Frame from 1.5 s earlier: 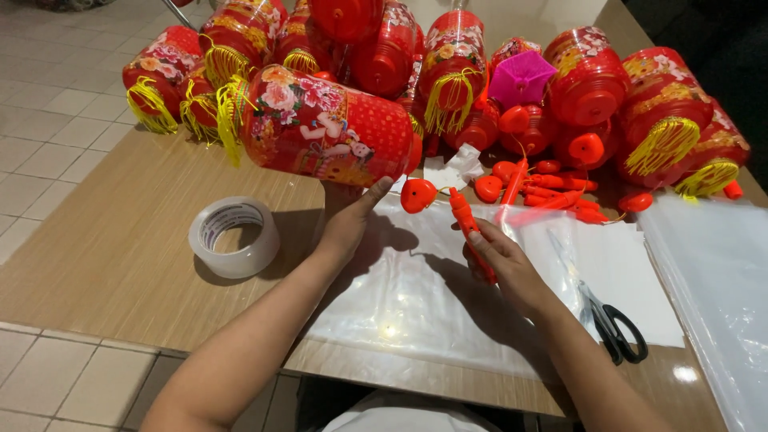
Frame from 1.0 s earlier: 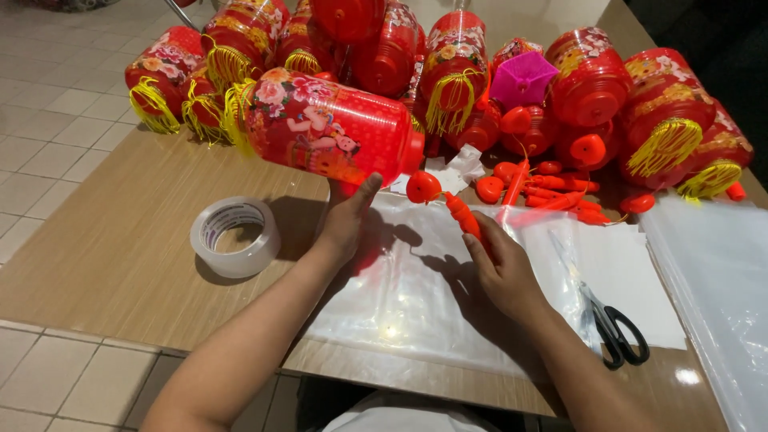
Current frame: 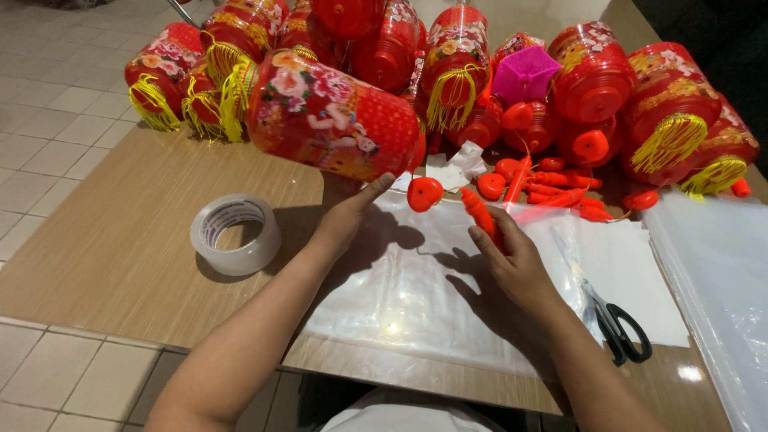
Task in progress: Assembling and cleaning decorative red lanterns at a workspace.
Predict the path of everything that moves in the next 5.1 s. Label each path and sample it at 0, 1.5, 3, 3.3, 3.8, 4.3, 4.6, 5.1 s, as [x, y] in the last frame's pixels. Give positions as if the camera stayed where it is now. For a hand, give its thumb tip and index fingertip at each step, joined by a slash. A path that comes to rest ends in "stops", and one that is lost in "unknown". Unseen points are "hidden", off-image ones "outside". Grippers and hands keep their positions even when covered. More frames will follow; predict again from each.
red floral lantern with yellow tassel: [334, 121] [409, 230] [360, 171] stops
red tube handle: [487, 224] [480, 254] [473, 249] [467, 243] [471, 242] [468, 241] [463, 238] [461, 235]
small red handle cap: [469, 198] [468, 211] [442, 235] [435, 231] [435, 230] [432, 228] [430, 227] [426, 223]
left hand: [391, 163]/[355, 146] [420, 257]/[423, 229] [448, 246]/[447, 228] [442, 243]/[439, 224] [442, 242]/[438, 223] [441, 239]/[433, 225] [439, 235]/[431, 222] [438, 227]/[430, 220]
right hand: [473, 226]/[474, 209] [473, 239]/[465, 233] [465, 260]/[453, 245] [472, 260]/[460, 240] [471, 260]/[467, 245] [467, 255]/[465, 239] [466, 241]/[456, 234] [458, 248]/[461, 229]

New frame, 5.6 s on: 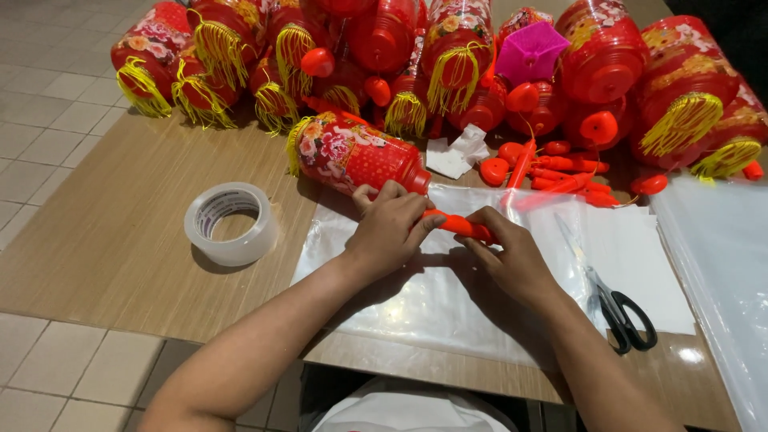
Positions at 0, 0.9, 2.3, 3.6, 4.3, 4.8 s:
red tube handle: [467, 228] [483, 225] [488, 202] [493, 208] [449, 230] [449, 230]
small red handle cap: [430, 215] [424, 216] [406, 285] stops
blue and white battery: hidden hidden [440, 224] [432, 216] [450, 242] [437, 269]
blue and white battery: hidden hidden hidden [437, 225] [437, 259] [437, 281]
left hand: [441, 218]/[431, 214] [434, 205]/[424, 216] [409, 180]/[460, 212] [422, 192]/[451, 203] [443, 236]/[453, 232] [438, 284]/[447, 266]
right hand: [463, 240]/[464, 223] [480, 237]/[483, 221] [494, 218]/[494, 200] [495, 225]/[498, 206] [438, 255]/[433, 225] [446, 282]/[443, 266]

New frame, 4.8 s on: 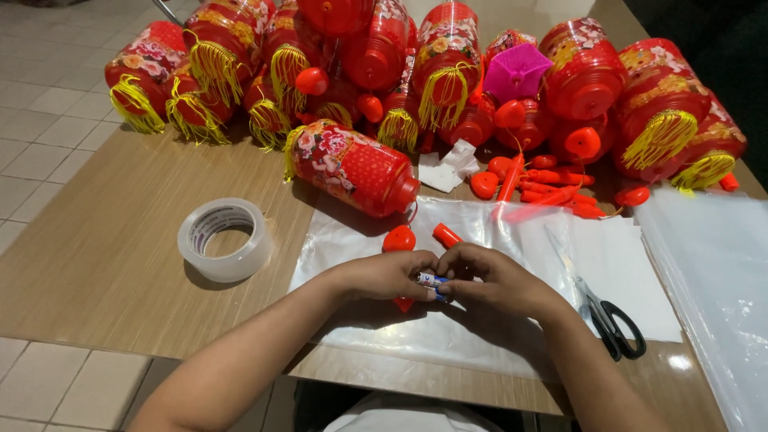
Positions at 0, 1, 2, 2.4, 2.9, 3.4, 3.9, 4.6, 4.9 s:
red tube handle: [450, 239] [450, 239] [450, 239] [450, 239] [450, 239] [450, 239] [450, 239] [486, 241] [490, 240]
small red handle cap: [404, 305] [404, 305] [404, 305] [404, 305] [404, 305] [401, 301] [403, 297] [423, 239] [422, 240]
blue and white battery: [432, 281] [479, 227] [464, 184] stops
blue and white battery: [432, 293] [424, 255] [421, 235] [420, 242] [483, 178] [474, 183] stops
left hand: [434, 296]/[442, 278] [434, 264]/[431, 217] [431, 244]/[418, 197] [439, 256]/[425, 209] [428, 228]/[428, 209] [397, 300]/[410, 282] [399, 314]/[413, 297] [426, 257]/[424, 235] [426, 258]/[425, 236]
right hand: [442, 293]/[438, 278] [478, 244]/[482, 222] [464, 185]/[474, 159] [429, 271]/[423, 240] [474, 189]/[485, 170] [472, 197]/[477, 176] [474, 190]/[489, 165] [467, 257]/[466, 233] [465, 258]/[463, 236]

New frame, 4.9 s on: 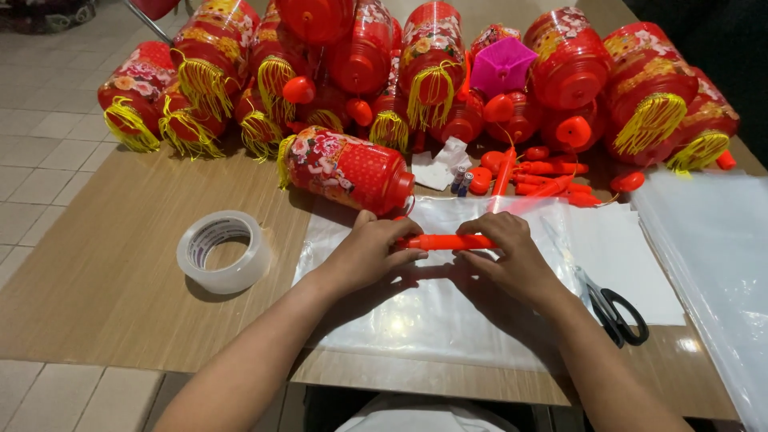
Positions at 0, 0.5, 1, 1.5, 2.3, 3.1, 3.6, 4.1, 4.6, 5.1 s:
red tube handle: [461, 242] [456, 244] [458, 249] [460, 245] [465, 243] [460, 244] [460, 245] [464, 245] [457, 252] [458, 261]
right hand: [461, 257]/[458, 234] [459, 258]/[454, 237] [463, 261]/[454, 239] [477, 254]/[465, 244] [475, 263]/[474, 246] [479, 242]/[476, 259] [475, 241]/[478, 263] [473, 245]/[475, 269] [475, 247]/[465, 267] [466, 268]/[459, 270]

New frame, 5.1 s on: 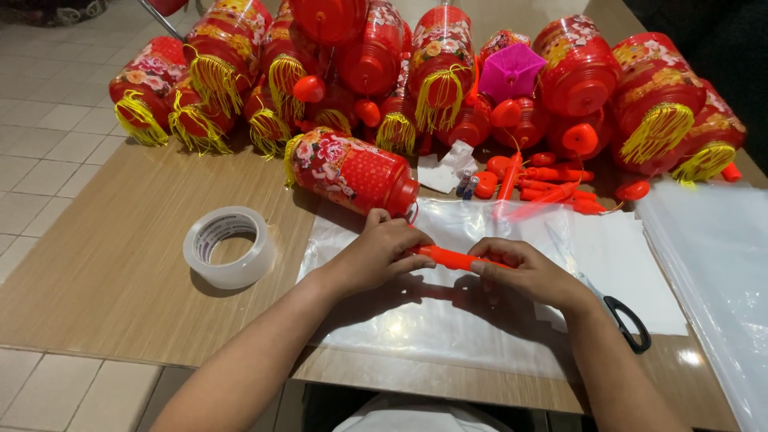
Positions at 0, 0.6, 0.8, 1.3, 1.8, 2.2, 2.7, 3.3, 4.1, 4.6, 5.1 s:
red tube handle: [466, 262] [478, 277] [472, 281] stops
small red handle cap: [425, 251] [439, 282] stops
white tissue: [446, 168] [446, 168] [446, 168] [454, 158] [433, 151] [428, 248] [431, 257] [440, 233] [434, 257] [433, 251] [523, 220]
left hand: [433, 267]/[429, 250] [387, 197]/[391, 181] [373, 182]/[376, 172] [373, 187]/[376, 179] [368, 181]/[374, 171] [417, 226]/[426, 213] [413, 231]/[410, 218] [456, 279]/[459, 260] [439, 239]/[432, 227] [425, 222]/[427, 215] [348, 195]/[359, 135]
right hand: [471, 270]/[464, 272] [478, 287]/[481, 267] [453, 233]/[450, 214] [421, 185]/[415, 175] [445, 139]/[446, 137] [436, 223]/[422, 210] [432, 244]/[428, 232] [453, 227]/[454, 213] [452, 230]/[440, 216] [436, 242]/[430, 227] [536, 212]/[520, 192]

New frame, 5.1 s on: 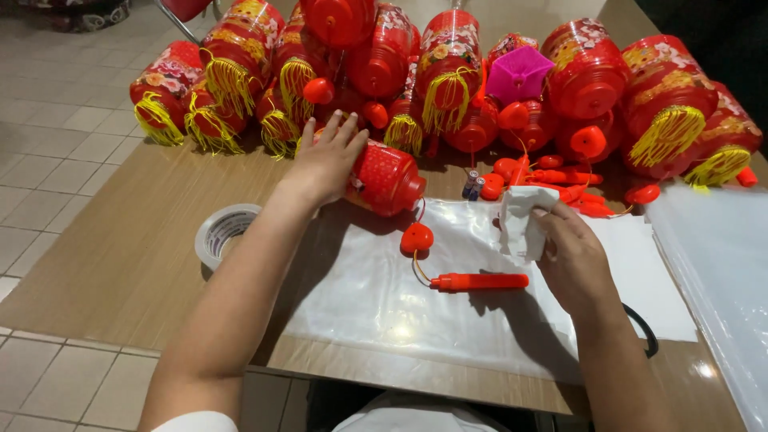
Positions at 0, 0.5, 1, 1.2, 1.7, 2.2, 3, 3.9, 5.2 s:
red floral lantern with yellow tassel: [364, 172] [418, 226] [417, 253] [404, 264] [380, 239] [396, 247] [390, 238] [394, 242] [385, 229]
white tissue: [524, 221] [572, 222] [494, 239] [471, 244] [431, 226] [394, 224] [381, 253] stops
left hand: [354, 195]/[366, 136] [410, 242]/[415, 199] [408, 291]/[386, 210] [404, 313]/[368, 242] [401, 300]/[351, 238] [403, 313]/[359, 246] [378, 295]/[357, 240] [362, 280]/[353, 237] [379, 302]/[354, 239]
right hand: [538, 213]/[523, 193] [585, 220]/[567, 197] [509, 228]/[495, 213] [488, 243]/[482, 218] [446, 220]/[434, 205] [399, 251]/[381, 224] [382, 286]/[367, 246] [381, 309]/[369, 255] [378, 315]/[368, 257]

